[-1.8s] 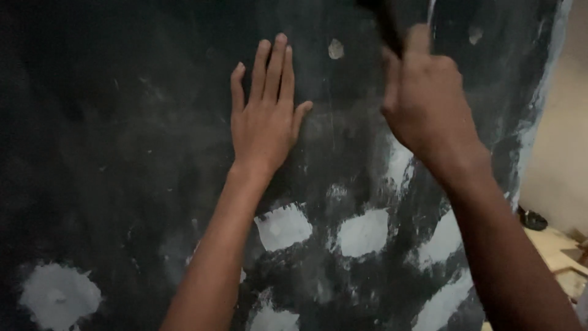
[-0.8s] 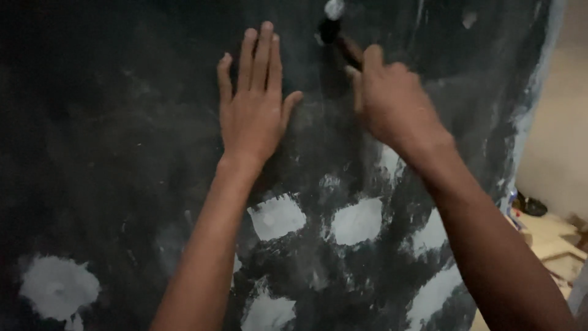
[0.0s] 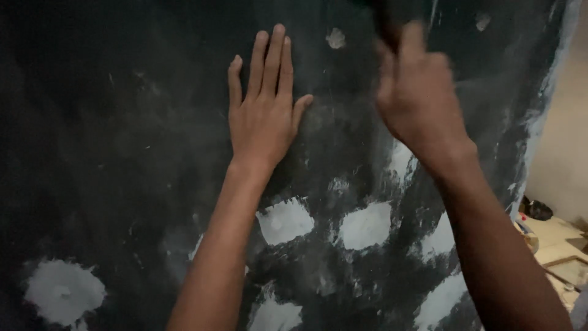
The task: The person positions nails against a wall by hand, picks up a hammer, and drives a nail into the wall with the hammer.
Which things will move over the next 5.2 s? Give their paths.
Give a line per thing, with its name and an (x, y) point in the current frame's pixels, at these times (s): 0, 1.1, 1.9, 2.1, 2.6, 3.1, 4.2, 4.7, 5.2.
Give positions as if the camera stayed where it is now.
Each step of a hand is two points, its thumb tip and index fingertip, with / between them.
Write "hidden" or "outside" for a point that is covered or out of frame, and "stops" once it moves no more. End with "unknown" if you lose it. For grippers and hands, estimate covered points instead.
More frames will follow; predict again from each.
wooden-handled hammer: (390, 35) (407, 37) (416, 41) (372, 53) (401, 38) (367, 68) (561, 226) hidden hidden
left hand: (311, 100)/(287, 43) (308, 103)/(284, 48) (313, 98)/(290, 46) (312, 100)/(289, 49) (312, 104)/(287, 52) (315, 102)/(290, 51) (380, 209)/(350, 158) (562, 323)/(521, 244) unknown
right hand: (388, 62)/(400, 59) (399, 63)/(414, 53) (392, 59)/(404, 48) (373, 70)/(392, 59) (381, 61)/(398, 39) (365, 78)/(386, 67) (537, 238)/(567, 250) unknown

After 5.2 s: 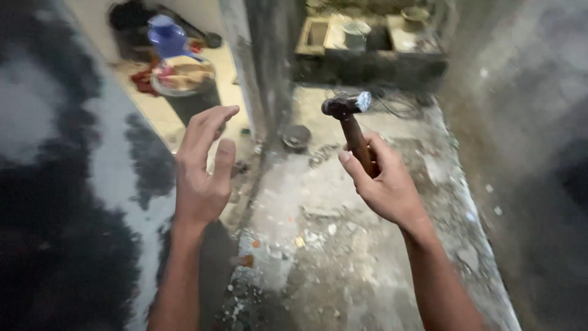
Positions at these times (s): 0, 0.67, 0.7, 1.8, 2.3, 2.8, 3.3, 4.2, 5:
wooden-handled hammer: (356, 138) (533, 229) (536, 233) (581, 181) (548, 110) (485, 62) (450, 35) (423, 6) outside
left hand: (231, 138)/(233, 111) (361, 175)/(368, 163) (362, 174)/(369, 163) (402, 118)/(403, 115) (412, 69)/(408, 69) (384, 32)/(382, 35) (370, 10)/(369, 14) outside outside
right hand: (342, 157)/(349, 156) (514, 239)/(516, 246) (517, 242)/(519, 249) (565, 190)/(560, 198) (537, 118)/(534, 122) (479, 68)/(478, 74) (445, 40)/(445, 45) (419, 10)/(418, 12) outside

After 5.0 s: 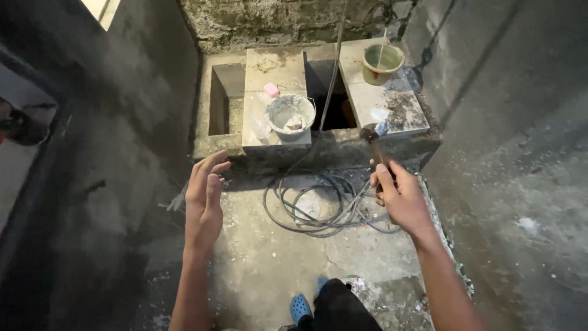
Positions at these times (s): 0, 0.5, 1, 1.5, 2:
wooden-handled hammer: (378, 158) (335, 103) (317, 77) (296, 67) (294, 81)
left hand: (214, 173)/(222, 153) (205, 102)/(213, 96) (197, 75)/(203, 71) (184, 46)/(191, 44) (210, 66)/(214, 65)
right hand: (379, 168)/(371, 168) (334, 112)/(333, 122) (315, 85)/(313, 89) (293, 75)/(293, 80) (291, 87)/(291, 91)

